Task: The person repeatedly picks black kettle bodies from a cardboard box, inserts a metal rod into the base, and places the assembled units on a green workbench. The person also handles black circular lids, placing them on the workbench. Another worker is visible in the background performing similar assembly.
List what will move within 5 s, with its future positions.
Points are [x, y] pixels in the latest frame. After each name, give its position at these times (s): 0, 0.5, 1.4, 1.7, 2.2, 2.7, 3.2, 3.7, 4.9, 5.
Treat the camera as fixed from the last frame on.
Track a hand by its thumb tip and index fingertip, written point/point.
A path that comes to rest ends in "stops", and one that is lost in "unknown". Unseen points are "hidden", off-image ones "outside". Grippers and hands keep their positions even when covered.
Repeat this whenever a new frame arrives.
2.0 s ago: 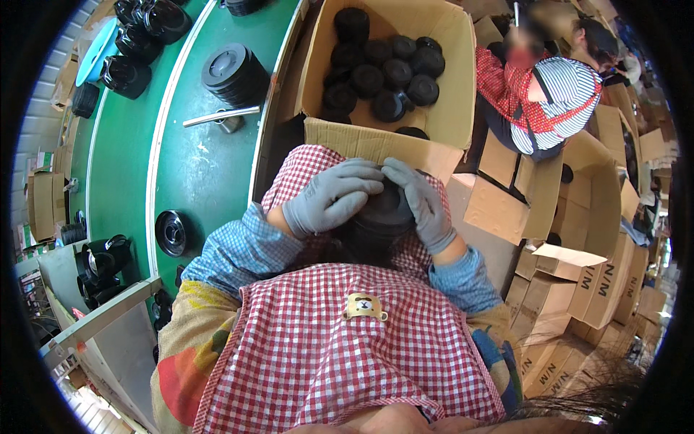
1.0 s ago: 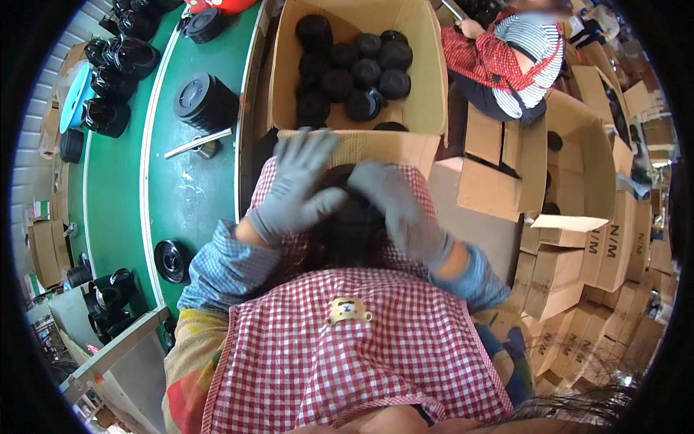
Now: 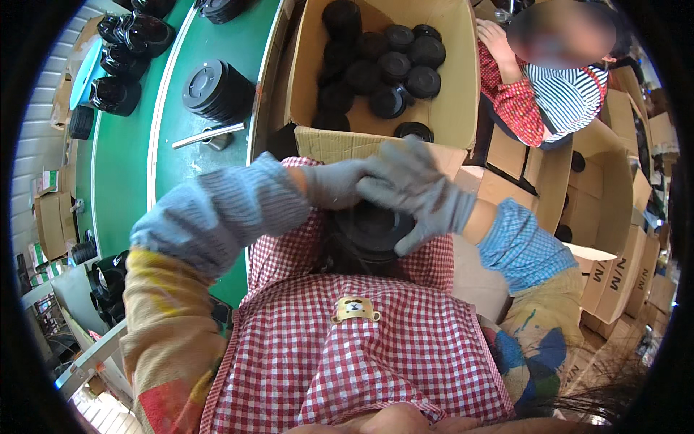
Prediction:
black kettle with base cap: [367, 226] [358, 278] [355, 239] [352, 252] [376, 235] [381, 247] [387, 250] [395, 249] [371, 250] [365, 253]
black kettle body with silver liner: [112, 276] [112, 276] [112, 276] [112, 276] [112, 276] [107, 279] [78, 92] [448, 24] [633, 129] [633, 129]
left hand: [381, 190]/[395, 179] [374, 247]/[391, 223] [386, 205]/[380, 201] [357, 154]/[360, 150] [151, 214]/[149, 204] [116, 275]/[102, 277] [157, 113]/[134, 89] [408, 61]/[427, 27] [335, 270]/[333, 243] [310, 251]/[319, 223]
right hand: [383, 253]/[353, 196] [390, 303]/[343, 257] [335, 297]/[298, 279] [376, 234]/[379, 183] [411, 208]/[409, 176] [408, 218]/[406, 185] [434, 210]/[422, 178] [486, 233]/[462, 199] [435, 280]/[436, 198] [488, 285]/[472, 206]

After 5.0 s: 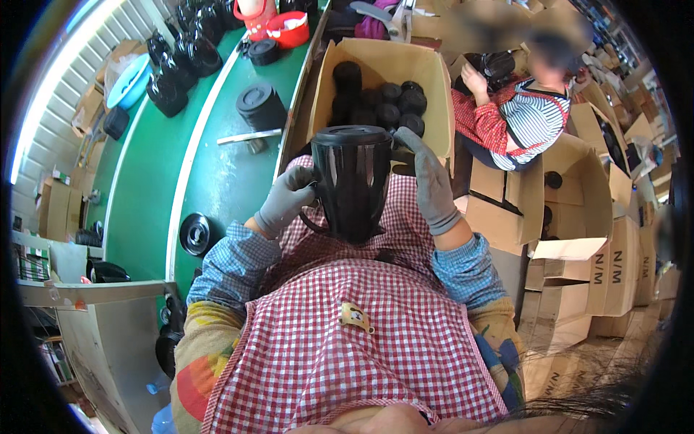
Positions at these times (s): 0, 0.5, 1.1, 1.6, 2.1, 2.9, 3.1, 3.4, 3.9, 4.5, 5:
black kettle with base cap: [351, 182] [356, 157] [369, 110] [361, 196] [374, 210] [372, 184] stops
metal T-handle socket wrench: [253, 139] [253, 139] [253, 139] [253, 139] [253, 139] [377, 179] [383, 182] [384, 194] [375, 183] [372, 161] [376, 170]
left hand: [316, 191]/[323, 175] [324, 167]/[337, 159] [326, 139]/[331, 130] [345, 229]/[347, 203] [232, 157]/[231, 132] [355, 178]/[355, 167] [362, 185]/[358, 174] [368, 200]/[362, 187] [366, 168]/[356, 174] [428, 228]/[433, 211] [430, 223]/[424, 213]
right hand: [417, 157]/[403, 131] [393, 159]/[403, 122] [399, 83]/[384, 74] [393, 190]/[390, 157] [400, 198]/[396, 179] [405, 187]/[392, 166] [408, 189]/[393, 167] [412, 202]/[393, 184] [395, 215]/[366, 174] [424, 128]/[367, 143] [364, 132]/[364, 163]

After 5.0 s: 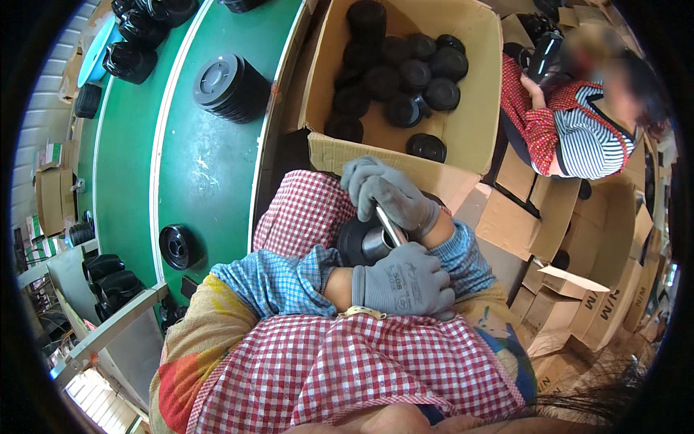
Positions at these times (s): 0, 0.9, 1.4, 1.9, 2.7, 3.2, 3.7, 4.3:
black kettle with base cap: [361, 243] [361, 243] [361, 243] [361, 243] [181, 200] [128, 94] [152, 38] [146, 44]
metal T-handle socket wrench: [385, 232] [387, 243] [395, 243] [405, 208] [388, 158] [226, 152] [220, 158] [220, 158]
left hand: [436, 308]/[433, 295] [359, 265]/[390, 217] [357, 254]/[385, 229] [355, 207]/[370, 188] [181, 236]/[180, 225] [130, 99]/[137, 99] [157, 37]/[162, 41] [92, 192]/[83, 200]
right hand: [376, 183]/[369, 215] [410, 240]/[420, 217] [401, 259]/[405, 240] [429, 222]/[425, 197] [400, 183]/[402, 158] [242, 165]/[238, 138] [364, 187]/[365, 161] [397, 177]/[401, 161]

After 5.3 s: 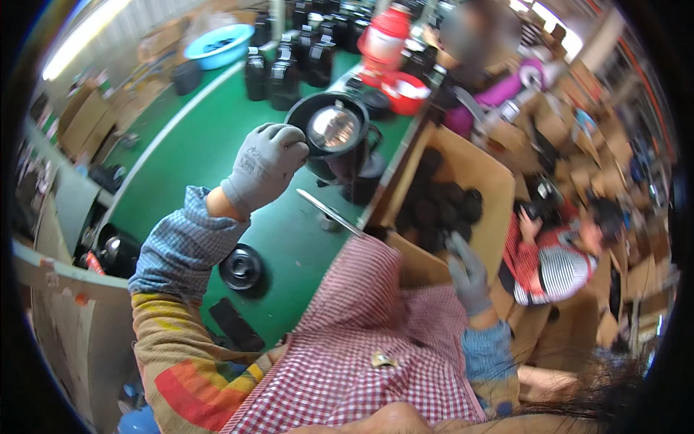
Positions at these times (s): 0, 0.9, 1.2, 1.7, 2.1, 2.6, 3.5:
black kettle body with silver liner: [333, 135] [427, 321] [425, 317] [418, 300] [404, 322] [395, 320] [419, 321]
left hand: [301, 161]/[303, 154] [416, 272]/[423, 266] [406, 340]/[417, 322] [399, 304]/[404, 281] [367, 295]/[383, 292] [358, 296]/[368, 285] [348, 182]/[349, 155]
right hand: [451, 260]/[455, 237] [462, 315]/[465, 303] [450, 300]/[450, 282] [426, 358]/[468, 307] [426, 376]/[475, 318] [416, 359]/[455, 326] [430, 329]/[431, 319]

